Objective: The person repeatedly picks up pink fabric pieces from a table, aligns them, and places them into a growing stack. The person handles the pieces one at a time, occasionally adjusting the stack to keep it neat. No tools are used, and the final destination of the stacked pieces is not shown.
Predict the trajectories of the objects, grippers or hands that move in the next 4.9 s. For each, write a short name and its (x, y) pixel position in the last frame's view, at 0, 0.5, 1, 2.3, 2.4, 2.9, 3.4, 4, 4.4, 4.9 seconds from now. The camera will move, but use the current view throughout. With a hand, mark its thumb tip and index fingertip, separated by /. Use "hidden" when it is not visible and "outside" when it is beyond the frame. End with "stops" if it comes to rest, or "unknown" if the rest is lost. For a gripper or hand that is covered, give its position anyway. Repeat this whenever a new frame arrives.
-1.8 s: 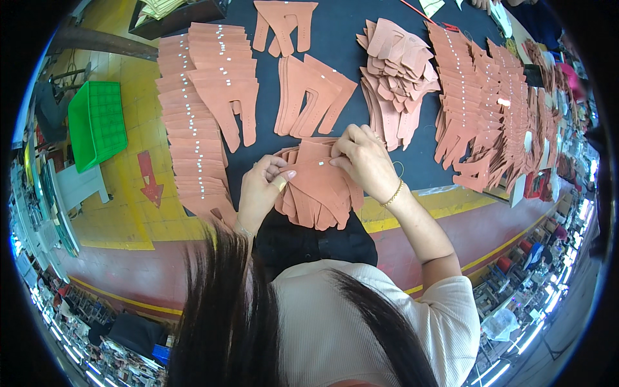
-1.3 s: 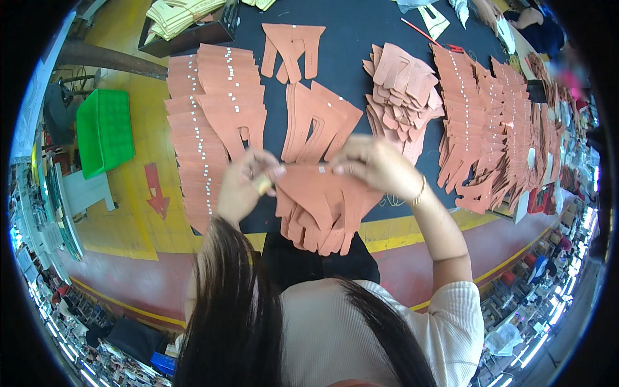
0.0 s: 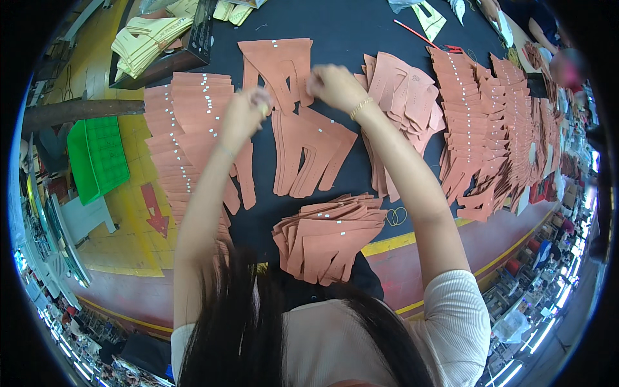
pink forked fabric piece: (304, 138) (303, 137) (301, 142) (299, 144) (298, 144) (303, 141) (301, 140) (300, 141) (289, 164) (228, 168)
left hand: (269, 106)/(266, 101) (284, 142)/(275, 131) (288, 141)/(280, 132) (293, 140)/(279, 144) (294, 140)/(278, 145) (295, 139)/(286, 139) (293, 134)/(284, 137) (292, 137)/(276, 130) (281, 166)/(279, 156) (222, 169)/(212, 179)
right hand: (313, 83)/(316, 86) (322, 136)/(328, 129) (318, 147)/(324, 146) (320, 143)/(327, 136) (318, 142)/(325, 134) (330, 138)/(327, 136) (323, 135)/(325, 136) (318, 142)/(325, 138) (311, 157)/(316, 155) (241, 158)/(249, 151)

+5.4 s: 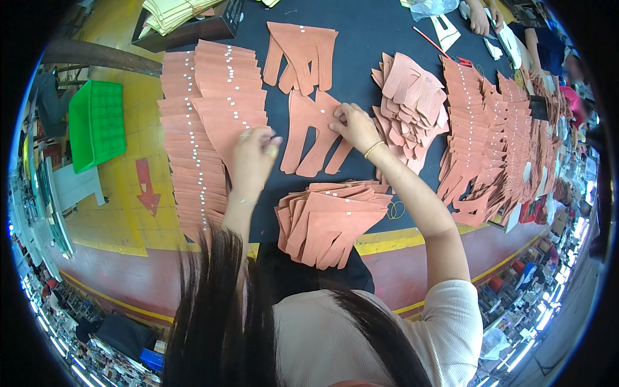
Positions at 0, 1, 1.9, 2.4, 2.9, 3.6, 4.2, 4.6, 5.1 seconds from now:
pink forked fabric piece: (310, 118) (312, 124) (243, 151) (237, 146) (237, 146) hidden hidden hidden hidden
pink forked fabric piece: (331, 104) (331, 104) (331, 104) (335, 116) (285, 171) (243, 147) (244, 148) (241, 154) (241, 154)
left hand: (278, 139)/(268, 133) (293, 136)/(280, 119) (228, 153)/(221, 159) (236, 154)/(213, 150) (267, 174)/(261, 155) (234, 153)/(232, 163) (233, 157)/(223, 165) (223, 167)/(206, 162) (207, 199)/(201, 196)
right hand: (333, 125)/(338, 115) (331, 129)/(337, 121) (265, 145)/(269, 141) (346, 114)/(352, 98) (299, 153)/(300, 147) (273, 131)/(273, 133) (267, 135)/(270, 134) (332, 123)/(338, 114) (354, 216)/(364, 203)

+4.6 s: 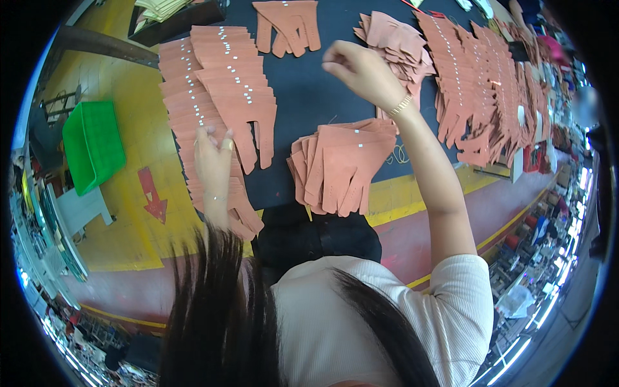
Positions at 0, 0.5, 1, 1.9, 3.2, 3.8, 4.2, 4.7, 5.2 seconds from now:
left hand: (230, 133)/(213, 132) (218, 168)/(211, 168) (207, 214)/(201, 212) (219, 206)/(207, 208) (210, 202)/(198, 180) (209, 189)/(204, 166) (213, 193)/(191, 171) (216, 198)/(212, 192) (216, 196)/(215, 195)
right hand: (328, 66)/(332, 59) (365, 156)/(372, 140) (363, 150)/(367, 134) (368, 153)/(374, 141) (374, 156)/(380, 142) (376, 156)/(380, 139) stops

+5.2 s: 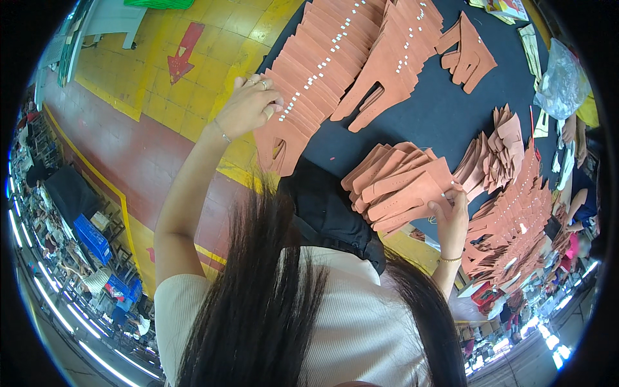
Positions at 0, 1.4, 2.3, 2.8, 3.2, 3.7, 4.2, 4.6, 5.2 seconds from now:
left hand: (276, 108)/(275, 106) (295, 65)/(309, 48) (293, 61)/(312, 47) (296, 57)/(315, 41) (296, 57)/(329, 24) (292, 58)/(336, 13) (294, 61)/(335, 13) (319, 47)/(338, 10) (339, 5)/outside
right hand: (434, 204)/(448, 197) (430, 207)/(444, 201) (429, 207)/(444, 200) (430, 207)/(445, 200) (429, 208)/(444, 201) (428, 209)/(443, 202) (426, 210)/(441, 202) stops

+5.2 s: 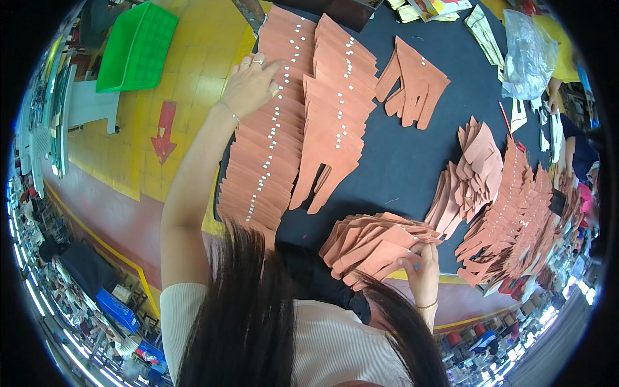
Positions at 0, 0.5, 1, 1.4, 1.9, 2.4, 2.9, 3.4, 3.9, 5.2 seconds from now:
left hand: (271, 84)/(279, 61) (276, 68)/(280, 47) (278, 65)/(284, 39) (279, 57)/(286, 33) (275, 55)/(288, 33) (291, 47)/(304, 28) (323, 76)/(334, 60) (320, 82)/(334, 66) (319, 83)/(335, 69) (332, 77)/(330, 70)

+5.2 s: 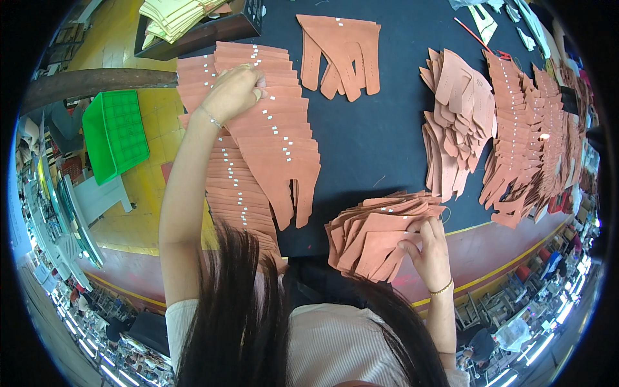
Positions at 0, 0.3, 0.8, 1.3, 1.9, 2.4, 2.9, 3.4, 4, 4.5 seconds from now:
left hand: (260, 92)/(255, 86) (258, 92)/(254, 89) (260, 96)/(258, 89) (260, 105)/(254, 73) (260, 105)/(251, 74) (258, 105)/(253, 76) (258, 102)/(252, 76) (258, 95)/(252, 74) (259, 82)/(253, 61) (259, 72)/(254, 52)
right hand: (403, 245)/(414, 231) (404, 245)/(414, 231) (404, 244)/(414, 232) (404, 245)/(414, 230) (403, 245)/(414, 230) (403, 244)/(414, 230) (403, 244)/(414, 230) (403, 245)/(414, 231) (405, 246)/(414, 232) (364, 125)/(367, 119)

